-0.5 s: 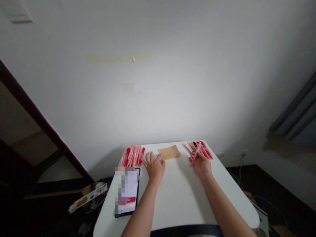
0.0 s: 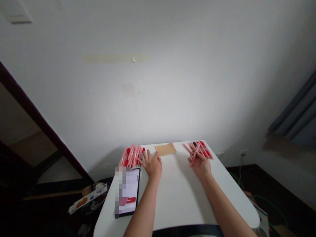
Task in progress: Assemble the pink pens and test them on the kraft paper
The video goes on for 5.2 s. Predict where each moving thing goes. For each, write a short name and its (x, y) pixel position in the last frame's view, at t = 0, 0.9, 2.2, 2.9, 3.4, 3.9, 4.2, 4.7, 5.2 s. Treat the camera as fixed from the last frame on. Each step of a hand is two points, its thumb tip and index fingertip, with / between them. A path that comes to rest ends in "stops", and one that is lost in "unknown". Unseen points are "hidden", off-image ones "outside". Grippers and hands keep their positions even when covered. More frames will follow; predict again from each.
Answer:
pink pen: (195, 155) (187, 152) (189, 158) (191, 154) (191, 151) stops
left hand: (158, 158)/(157, 152) (166, 157)/(166, 153) (188, 160)/(185, 156) (191, 156)/(188, 153) (191, 154)/(189, 149) (191, 154)/(190, 150) (191, 154)/(190, 150) (191, 152)/(189, 148) (191, 149)/(189, 146)
right hand: (197, 150)/(194, 146) (187, 155)/(185, 151) (198, 156)/(195, 157) stops

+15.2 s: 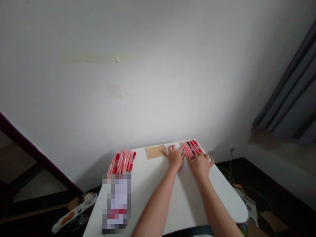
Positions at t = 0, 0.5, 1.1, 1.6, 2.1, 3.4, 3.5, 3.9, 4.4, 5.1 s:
pink pen with red grip: (132, 161) (132, 161) (132, 161) (132, 161) (132, 161) (131, 161) (132, 161) (136, 160) (151, 156) (161, 163)
red pen cap: (134, 155) (134, 155) (134, 155) (134, 155) (134, 155) (134, 155) (135, 155) (139, 154) (155, 150) (168, 161)
left hand: (184, 151)/(183, 147) (184, 151)/(184, 147) (173, 153)/(171, 147) (163, 162)/(161, 155) (162, 165)/(160, 158) (135, 160)/(137, 160) (136, 159)/(137, 159) (137, 157)/(138, 157) (150, 156)/(154, 149) (161, 164)/(165, 156)
right hand: (192, 157)/(192, 159) (192, 156)/(192, 158) (186, 157)/(183, 155) (173, 164)/(169, 158) (172, 164)/(168, 160) (172, 165)/(169, 162) (172, 165)/(169, 162) (172, 165)/(168, 162) (172, 165)/(169, 161) (173, 163)/(169, 157)

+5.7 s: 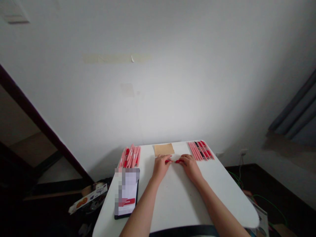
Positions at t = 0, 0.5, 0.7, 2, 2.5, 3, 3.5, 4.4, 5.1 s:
red pen cap: (179, 161) (184, 158) stops
left hand: (171, 162)/(172, 156) (169, 162)/(170, 157) (168, 161)/(169, 157) (167, 158)/(169, 158) (167, 158)/(169, 158) (168, 159)/(169, 158) (167, 157)/(168, 158) (170, 159)/(169, 156) (166, 157)/(167, 158)
right hand: (180, 161)/(178, 160) (185, 157)/(182, 158) (187, 156)/(184, 156) (183, 158)/(181, 157) stops

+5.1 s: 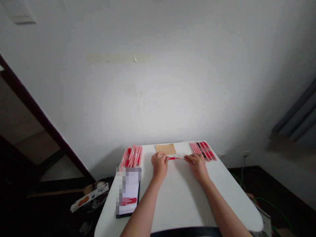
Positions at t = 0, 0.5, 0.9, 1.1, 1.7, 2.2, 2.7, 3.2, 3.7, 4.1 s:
pink pen with red grip: (169, 159) (167, 157) (165, 156) (162, 156) stops
red pen cap: (187, 158) (189, 157) (190, 157) (190, 157) (189, 158) (189, 158) (184, 160) (181, 162) stops
left hand: (168, 157)/(168, 158) (165, 157)/(165, 157) (162, 157)/(162, 157) (159, 158)/(158, 158) (161, 160)/(159, 159) (162, 160)/(159, 159) (170, 164)/(171, 161) stops
right hand: (186, 157)/(184, 157) (189, 156)/(186, 156) (191, 155)/(188, 155) (190, 155)/(188, 156) (189, 156)/(187, 156) (189, 157)/(187, 156) (183, 160)/(180, 158) (181, 162)/(178, 160) stops

